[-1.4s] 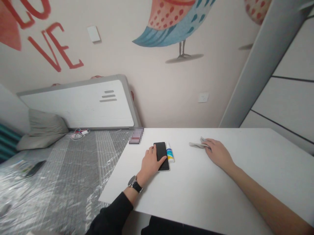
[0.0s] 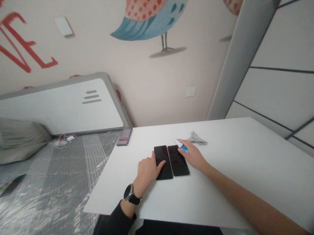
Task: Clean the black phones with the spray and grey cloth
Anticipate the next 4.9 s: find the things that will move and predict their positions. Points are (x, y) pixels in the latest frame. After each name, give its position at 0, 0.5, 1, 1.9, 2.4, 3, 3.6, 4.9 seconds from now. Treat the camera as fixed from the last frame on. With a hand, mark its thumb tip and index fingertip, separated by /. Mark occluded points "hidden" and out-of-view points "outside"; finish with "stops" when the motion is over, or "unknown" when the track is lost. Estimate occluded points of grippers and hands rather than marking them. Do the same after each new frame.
small spray bottle with blue label: (183, 147) (173, 145) (150, 133) stops
grey cleaning cloth: (197, 139) (197, 139) (192, 141) (172, 159) (193, 150) (231, 195) (223, 189) (213, 160)
left hand: (163, 160)/(154, 153) (170, 142)/(172, 141) (152, 129)/(150, 127) (171, 146)/(172, 150) (189, 148)/(188, 147) (218, 202)/(220, 190) (211, 191)/(202, 161) (204, 178)/(207, 178)
right hand: (179, 148)/(176, 141) (175, 150)/(177, 145) (195, 143)/(191, 141) (180, 154)/(173, 139) (203, 151)/(213, 148) (231, 182)/(223, 178) (208, 160)/(203, 146) (243, 174)/(241, 178)

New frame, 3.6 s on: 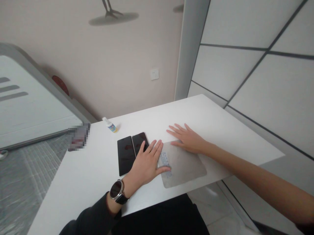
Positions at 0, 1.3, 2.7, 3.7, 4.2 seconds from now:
small spray bottle with blue label: (110, 125) (110, 125) (110, 126) (167, 165) (178, 160)
grey cleaning cloth: (182, 164) (170, 142) (165, 151) stops
left hand: (171, 169)/(165, 144) (163, 162)/(166, 160) (103, 129)/(99, 123) (106, 134)/(110, 138) (113, 135)/(117, 138)
right hand: (171, 141)/(166, 130) (193, 147)/(192, 151) (108, 131)/(107, 125) (162, 161)/(162, 167) (174, 154)/(169, 151)

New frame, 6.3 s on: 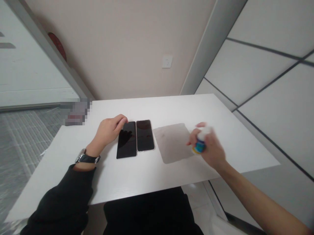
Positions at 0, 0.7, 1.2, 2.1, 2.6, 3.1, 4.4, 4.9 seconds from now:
small spray bottle with blue label: (201, 142) (197, 142) (190, 136) (192, 135) (194, 147) (202, 160) hidden (199, 106)
left hand: (125, 120)/(126, 125) (125, 121)/(125, 126) (125, 121)/(125, 126) (125, 121)/(125, 125) (141, 132)/(140, 129) (189, 186)/(184, 178) (194, 189)/(193, 163) (129, 132)/(128, 122)
right hand: (203, 134)/(194, 131) (193, 133)/(194, 147) (182, 134)/(190, 141) (184, 132)/(192, 139) (186, 148)/(191, 151) (193, 161)/(193, 164) unknown

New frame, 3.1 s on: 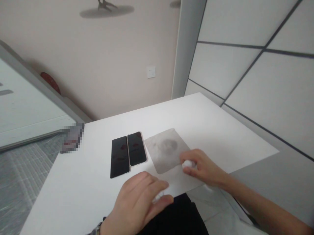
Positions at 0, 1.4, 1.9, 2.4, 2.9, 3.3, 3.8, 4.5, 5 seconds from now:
black-screened phone with white back: (120, 157) (120, 157) (118, 158) (111, 157) (99, 156) (128, 158) (121, 148) (121, 150) (118, 147)
small spray bottle with blue label: (189, 165) hidden (184, 109) stops
grey cleaning cloth: (167, 149) (167, 149) (167, 149) (167, 149) (166, 147) (129, 133) (127, 152) (127, 154) (125, 155)
left hand: (170, 197)/(167, 189) (181, 199)/(178, 171) (122, 147)/(120, 137) (118, 151)/(107, 151) (111, 146)/(115, 146) (125, 137)/(139, 135) (114, 138)/(138, 137) (113, 138)/(134, 135) (112, 136)/(134, 137)

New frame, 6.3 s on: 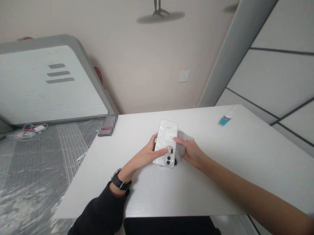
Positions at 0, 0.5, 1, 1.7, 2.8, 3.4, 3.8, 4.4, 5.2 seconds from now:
black-screened phone with white back: (166, 144) (161, 139) (168, 160) (170, 146) (163, 158) (163, 155) (160, 154) (164, 157) (163, 160)
grey cleaning cloth: (184, 143) (186, 139) (181, 146) (187, 144) (170, 145) (177, 143) (177, 145) (173, 144) (168, 145)
left hand: (169, 147)/(165, 135) (151, 132)/(147, 128) (163, 139)/(164, 136) (171, 154)/(162, 130) (156, 138)/(173, 142) (155, 139)/(172, 148) (152, 137)/(173, 148) (156, 138)/(175, 145) (164, 142)/(175, 145)
right hand: (171, 138)/(169, 138) (175, 144)/(172, 141) (171, 160)/(165, 148) (172, 141)/(170, 137) (169, 164)/(165, 156) (172, 160)/(169, 146) (175, 159)/(167, 145) (173, 157)/(166, 141) (166, 175)/(164, 137)

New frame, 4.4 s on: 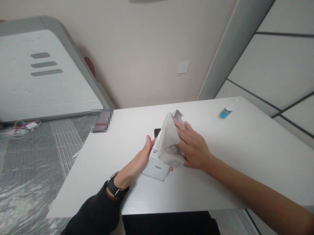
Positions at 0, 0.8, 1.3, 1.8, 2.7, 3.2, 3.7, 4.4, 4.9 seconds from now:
black-screened phone with white back: (160, 153) (160, 156) (156, 157) (165, 145) (157, 157) (160, 157) (160, 161) (157, 146) (159, 151)
grey cleaning cloth: (171, 140) (164, 141) (171, 143) (162, 155) (164, 143) (166, 142) (165, 145) (160, 152) (168, 135)
left hand: (151, 134)/(173, 140) (161, 138)/(172, 140) (163, 145)/(164, 145) (150, 132)/(173, 138) (148, 131)/(165, 128) (146, 130)/(165, 126) (149, 131)/(168, 128) (144, 130)/(162, 129) (147, 130)/(163, 127)
right hand: (170, 154)/(163, 137) (162, 173)/(160, 132) (177, 145)/(173, 140) (164, 211)/(148, 174) (161, 177)/(157, 141) (162, 174)/(158, 141) (163, 172)/(156, 140) (163, 185)/(153, 158) (165, 166)/(160, 138)

